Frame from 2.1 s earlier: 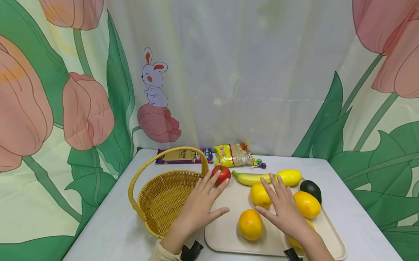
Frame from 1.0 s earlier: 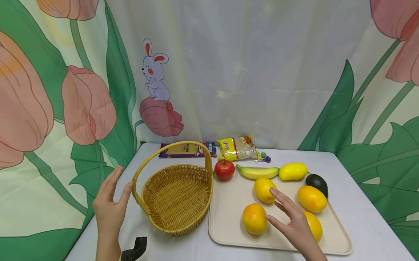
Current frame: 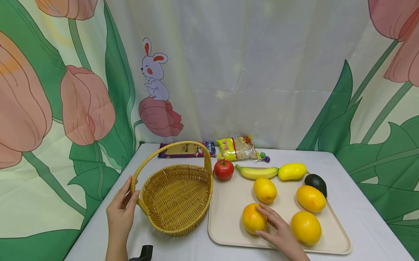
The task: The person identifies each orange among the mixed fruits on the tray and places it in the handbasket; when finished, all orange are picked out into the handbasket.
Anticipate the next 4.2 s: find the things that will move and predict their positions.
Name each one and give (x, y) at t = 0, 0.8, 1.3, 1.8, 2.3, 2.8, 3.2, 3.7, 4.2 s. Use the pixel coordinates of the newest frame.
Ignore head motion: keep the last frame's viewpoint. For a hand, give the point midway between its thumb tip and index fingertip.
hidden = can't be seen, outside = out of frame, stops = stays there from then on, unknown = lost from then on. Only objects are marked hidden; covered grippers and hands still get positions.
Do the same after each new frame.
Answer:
orange: (255, 219) (253, 217) (253, 218) (253, 216) (247, 198) (226, 182) (208, 175) (193, 171) (182, 170)
right hand: (256, 220) (253, 220) (252, 220) (253, 217) (248, 199) (227, 184) (209, 177) (193, 171) (180, 170)

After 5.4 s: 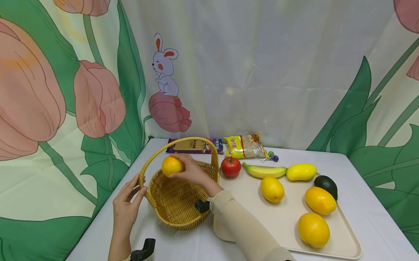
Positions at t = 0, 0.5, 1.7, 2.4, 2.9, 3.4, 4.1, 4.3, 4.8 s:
orange: (173, 167) (172, 171) (171, 177) (172, 180) (172, 182) (173, 183) stops
right hand: (171, 165) (170, 170) (170, 177) (170, 181) (169, 182) (169, 182) (167, 171) unknown

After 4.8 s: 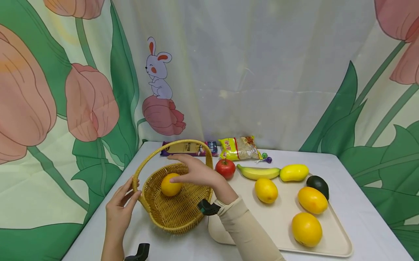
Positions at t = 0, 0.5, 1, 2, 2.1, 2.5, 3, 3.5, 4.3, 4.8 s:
right hand: (170, 169) (178, 169) (206, 155) (270, 153) (271, 156) (273, 168) (268, 175) (265, 182) stops

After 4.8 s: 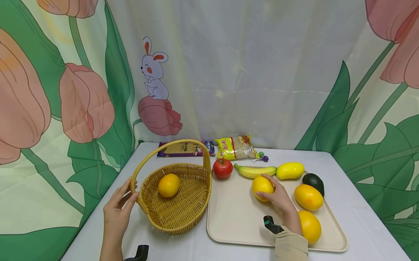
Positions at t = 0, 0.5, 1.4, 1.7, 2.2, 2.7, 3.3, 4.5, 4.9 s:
orange: (263, 188) (258, 178) (242, 174) (231, 172) (217, 171) (211, 171) (201, 174) (178, 186) (171, 191)
right hand: (262, 183) (258, 174) (242, 170) (231, 168) (218, 168) (211, 168) (200, 171) (175, 184) (169, 190)

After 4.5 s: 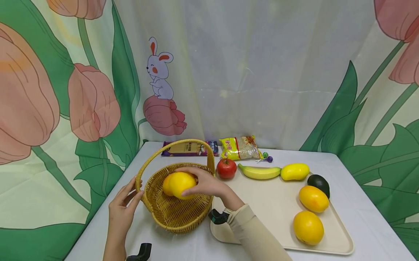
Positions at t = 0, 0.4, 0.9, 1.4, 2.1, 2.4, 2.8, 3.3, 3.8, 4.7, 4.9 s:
orange: (183, 185) (175, 190) (173, 199) (174, 207) (177, 215) (177, 215) (182, 215) stops
right hand: (180, 183) (173, 189) (169, 198) (169, 207) (170, 214) (170, 215) (170, 212) (170, 209) (173, 200) (200, 177) (205, 175)

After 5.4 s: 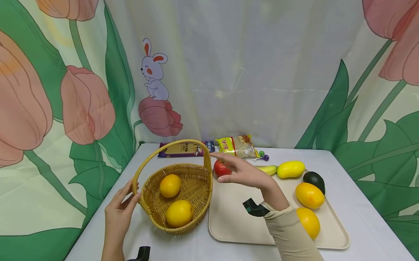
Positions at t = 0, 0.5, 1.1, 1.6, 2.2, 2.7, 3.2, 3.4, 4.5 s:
right hand: (215, 167) (226, 164) (243, 162) (265, 164) (289, 170) (305, 177) (313, 192) (315, 199) (301, 217)

